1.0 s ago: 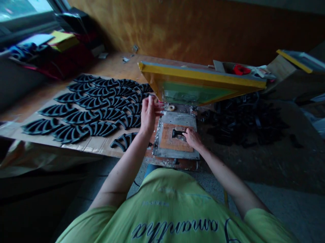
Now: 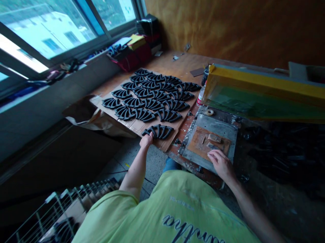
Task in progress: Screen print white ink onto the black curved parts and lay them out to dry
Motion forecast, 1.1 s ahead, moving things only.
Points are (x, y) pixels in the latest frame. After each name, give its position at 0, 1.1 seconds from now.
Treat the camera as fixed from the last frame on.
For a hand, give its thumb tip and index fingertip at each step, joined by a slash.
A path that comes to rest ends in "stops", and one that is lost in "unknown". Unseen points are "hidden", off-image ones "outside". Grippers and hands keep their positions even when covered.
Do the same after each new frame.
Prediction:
left hand: (152, 131)/(150, 137) (164, 136)/(153, 129)
right hand: (209, 155)/(207, 156) (196, 151)/(195, 153)

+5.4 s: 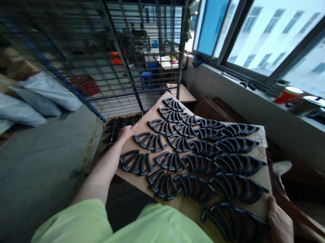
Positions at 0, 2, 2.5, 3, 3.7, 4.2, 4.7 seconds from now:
cardboard sheet with rows of black parts: (196, 162) hidden (142, 132) stops
hinged wire rack shelf: (140, 47) (140, 47) (95, 2) (111, 47) (136, 118) (142, 128) (144, 130)

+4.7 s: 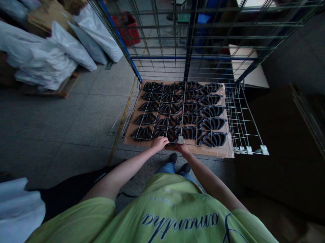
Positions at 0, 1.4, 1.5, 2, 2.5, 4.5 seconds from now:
hinged wire rack shelf: (184, 113) (195, 115) (205, 113) (226, 117) (223, 114) hidden
empty taped cardboard sheet: hidden (311, 163) (311, 163) (315, 153) (306, 157) hidden
left hand: (168, 142)/(168, 143) (227, 151)/(222, 152) (238, 153)/(232, 154) (249, 155)/(243, 156) (248, 153)/(243, 154) outside
right hand: (174, 145)/(175, 144) (306, 182)/(301, 178) (314, 182)/(310, 178) (323, 178)/outside (314, 173)/(312, 172) unknown

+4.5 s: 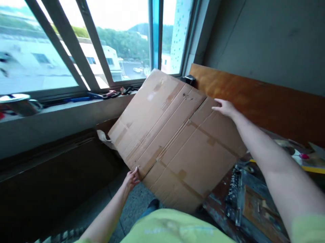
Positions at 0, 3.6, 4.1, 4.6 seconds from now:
empty taped cardboard sheet: (175, 138) (226, 161) stops
right hand: (211, 107)/(214, 101) outside outside outside

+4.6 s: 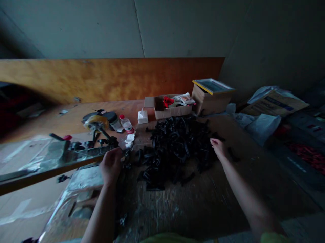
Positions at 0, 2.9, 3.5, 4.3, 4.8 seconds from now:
pile of black curved parts: (178, 148) (178, 160) (173, 165) (173, 166) (172, 169)
left hand: (125, 148)/(124, 146) (172, 126)/(168, 124) (175, 135)/(173, 132) (164, 154)/(164, 148) (164, 153)/(164, 148)
right hand: (211, 141)/(210, 140) (199, 123)/(204, 123) unknown

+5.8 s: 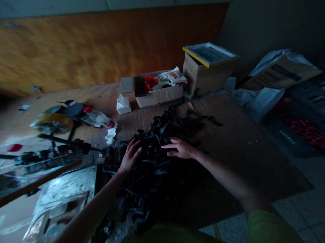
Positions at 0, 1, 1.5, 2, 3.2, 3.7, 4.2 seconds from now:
pile of black curved parts: (157, 165) (158, 162) (156, 163) (153, 165) (148, 180) (162, 167) (163, 165)
left hand: (141, 149)/(141, 142) (143, 150)/(144, 144) (143, 151)/(143, 144) (135, 154)/(136, 146) outside/(134, 228) (149, 237)/(148, 209) (148, 228)/(148, 207)
right hand: (168, 151)/(163, 145) (179, 124)/(182, 119) (171, 138)/(170, 125) (165, 144)/(158, 138) (141, 220)/(130, 216) outside/(159, 236) (166, 240)/(153, 229)

